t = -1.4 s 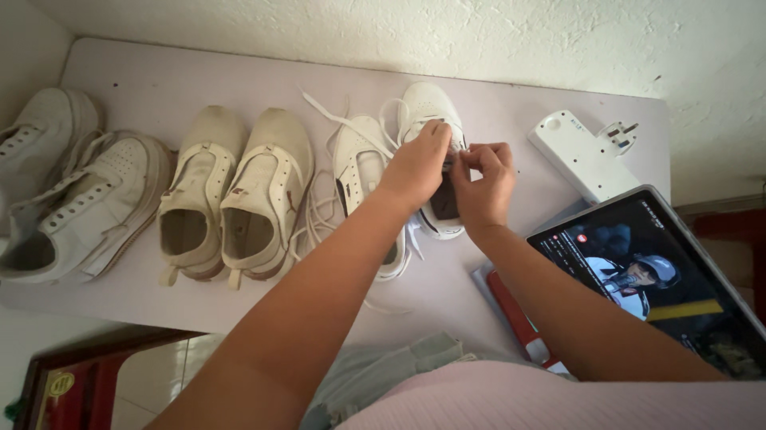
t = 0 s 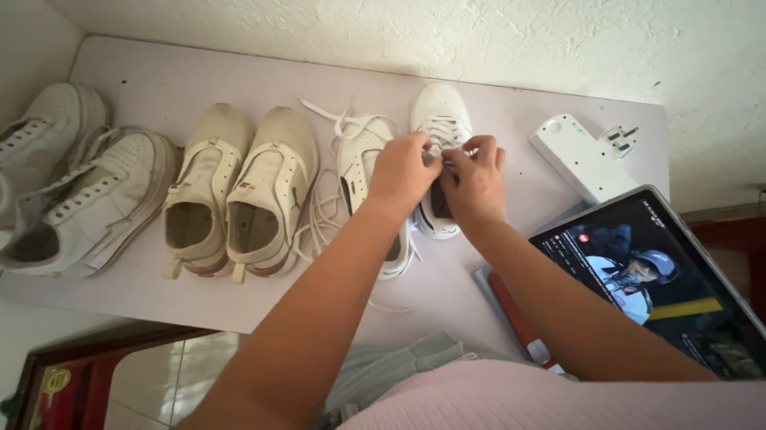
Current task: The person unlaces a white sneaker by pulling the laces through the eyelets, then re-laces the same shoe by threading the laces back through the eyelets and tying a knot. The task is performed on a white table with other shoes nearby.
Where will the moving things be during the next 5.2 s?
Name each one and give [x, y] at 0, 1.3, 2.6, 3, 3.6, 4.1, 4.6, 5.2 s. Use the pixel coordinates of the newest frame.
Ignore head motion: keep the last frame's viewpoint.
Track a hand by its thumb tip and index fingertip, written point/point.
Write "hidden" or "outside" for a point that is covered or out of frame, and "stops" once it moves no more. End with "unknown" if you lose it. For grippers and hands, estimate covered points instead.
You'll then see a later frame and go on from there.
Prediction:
left hand: [440, 158]/[429, 145] [429, 158]/[421, 154] [434, 157]/[418, 145] [430, 161]/[422, 154] [430, 158]/[420, 149] [424, 157]/[418, 148] [434, 167]/[435, 144] [438, 154]/[429, 145]
right hand: [449, 172]/[446, 157] [498, 151]/[501, 146] [455, 157]/[463, 155] [520, 141]/[528, 149] [439, 159]/[438, 154] [452, 162]/[453, 160] [494, 148]/[497, 127] [445, 164]/[443, 152]

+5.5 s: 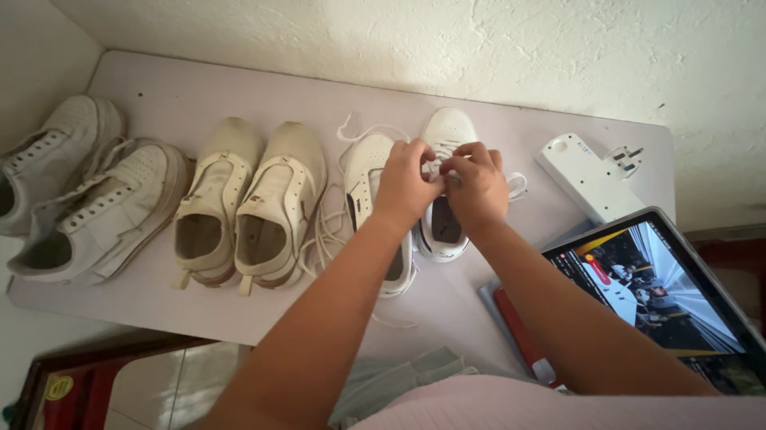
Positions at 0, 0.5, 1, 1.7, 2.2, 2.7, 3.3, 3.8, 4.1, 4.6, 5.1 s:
left hand: [442, 178]/[431, 158] [437, 175]/[426, 171] [434, 170]/[423, 169] [429, 167]/[421, 160] [435, 172]/[426, 173] [431, 172]/[423, 172] [431, 170]/[426, 173] [431, 168]/[424, 164] [431, 170]/[431, 159] [448, 178]/[453, 167] [443, 183]/[447, 176]
right hand: [448, 179]/[447, 171] [451, 169]/[448, 161] [486, 157]/[491, 145] [505, 155]/[504, 150] [441, 174]/[439, 169] [494, 170]/[498, 166] [439, 172]/[436, 166] [444, 170]/[444, 161] [467, 164]/[471, 161] [469, 173]/[484, 172] [457, 185]/[471, 180]

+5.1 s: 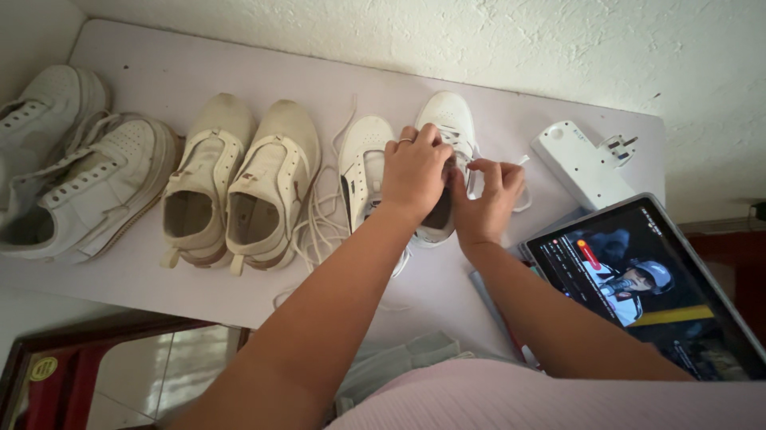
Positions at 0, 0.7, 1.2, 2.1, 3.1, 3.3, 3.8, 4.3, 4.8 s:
white laced sneaker with black trim: [442, 167] [442, 170] [437, 167] [434, 174] [430, 172] stops
white shoelace: [455, 146] [457, 147] [452, 146] [441, 147] [419, 150] [432, 147] [443, 152] stops
phone in dark red case with teal card: [518, 340] [518, 340] [518, 340] [518, 340] [518, 340] [518, 340] [518, 340] [518, 340] [548, 328]
left hand: [442, 171]/[446, 164] [449, 164]/[447, 155] [432, 158]/[443, 150] [425, 149]/[421, 150] [315, 117]/[310, 126] [400, 131]/[400, 131] [441, 156]/[436, 157] [432, 155]/[428, 151] [436, 157]/[428, 155]
right hand: [455, 174]/[470, 169] [458, 172]/[468, 183] [453, 168]/[466, 179] [457, 172]/[470, 178] [452, 171]/[473, 159] [446, 171]/[469, 164] [449, 168]/[462, 150] [493, 246]/[486, 216] [526, 315]/[510, 281]

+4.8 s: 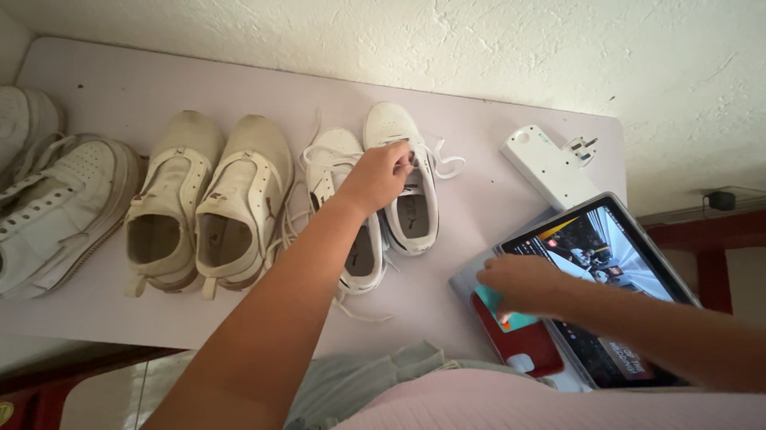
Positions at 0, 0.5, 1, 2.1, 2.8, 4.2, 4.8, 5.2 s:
white shoelace: [418, 158] [417, 158] [416, 154] [397, 155] stops
phone in dark red case with teal card: [517, 328] [647, 134] [618, 159] [613, 162] stops
left hand: [410, 165]/[402, 162] [413, 169]/[409, 163] [413, 165]/[412, 165] [297, 109]/[282, 90] [392, 172]/[394, 165] [377, 156]/[370, 150] [386, 161]/[386, 153] [256, 122]/[255, 120]
right hand: [505, 315]/[488, 282] [651, 193]/[651, 173] [606, 139]/[604, 122] [418, 177]/[431, 163] [422, 167]/[422, 154] [445, 149]/[444, 152] [431, 165]/[429, 152] [514, 151]/[514, 151]

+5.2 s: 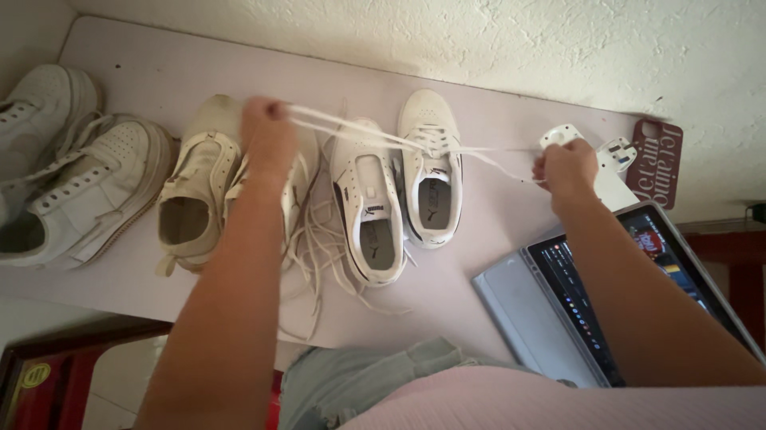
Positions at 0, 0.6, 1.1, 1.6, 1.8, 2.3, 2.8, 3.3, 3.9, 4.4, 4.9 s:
white laced sneaker with black trim: [431, 168] [431, 168] [431, 168] [429, 166] [430, 163] [441, 169] [446, 169] [444, 173] [442, 173] [440, 176] [460, 169]
white shoelace: [431, 145] [432, 137] [433, 136] [440, 140] [434, 134] [445, 141] [421, 139] [448, 143] [422, 143] [420, 141] [436, 133]
left hand: [288, 107]/[288, 105] [385, 120]/[387, 122] [407, 131]/[402, 122] [426, 145]/[430, 141] [412, 135]/[417, 126] [440, 139]/[448, 138] [306, 58]/[298, 51] [446, 139]/[446, 144] [433, 148]/[443, 147] [445, 154]/[445, 151] [396, 100]/[399, 100]
right hand: [545, 149]/[545, 149] [494, 135]/[499, 135] [478, 133]/[483, 119] [444, 163]/[461, 146] [452, 163]/[468, 150] [459, 161]/[469, 162] [468, 170]/[478, 175] [467, 169]/[474, 174] [459, 165]/[481, 154] [462, 163]/[465, 159] [482, 164]/[490, 163]

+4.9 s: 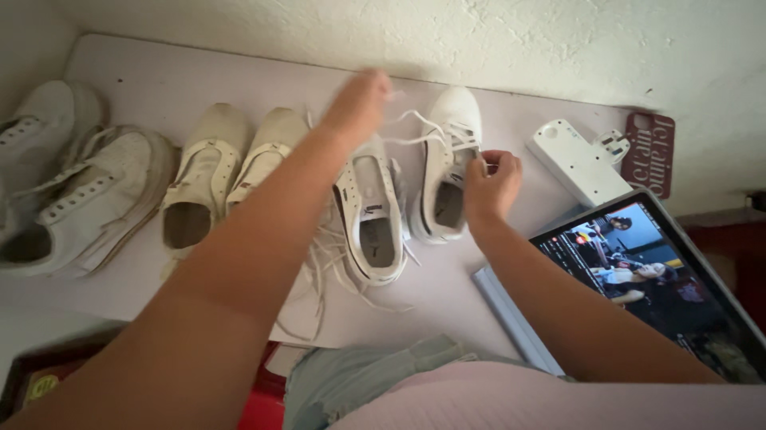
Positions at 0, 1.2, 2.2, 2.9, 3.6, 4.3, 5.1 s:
white laced sneaker with black trim: [448, 165] [433, 173] [418, 173] [417, 171] [425, 174] stops
white shoelace: [424, 130] [414, 134] [421, 141] [410, 139] [430, 143] [426, 141] [403, 139]
left hand: [382, 99]/[385, 99] [421, 155]/[418, 146] [408, 159]/[397, 153] [408, 167]/[400, 152] [419, 149]/[419, 143] [418, 128]/[422, 124] [379, 125]/[386, 113]
right hand: [471, 158]/[478, 157] [438, 156]/[435, 151] [518, 113]/[526, 115] [427, 159]/[423, 153] [432, 162]/[453, 151] [448, 162]/[456, 161] [441, 163]/[458, 158]

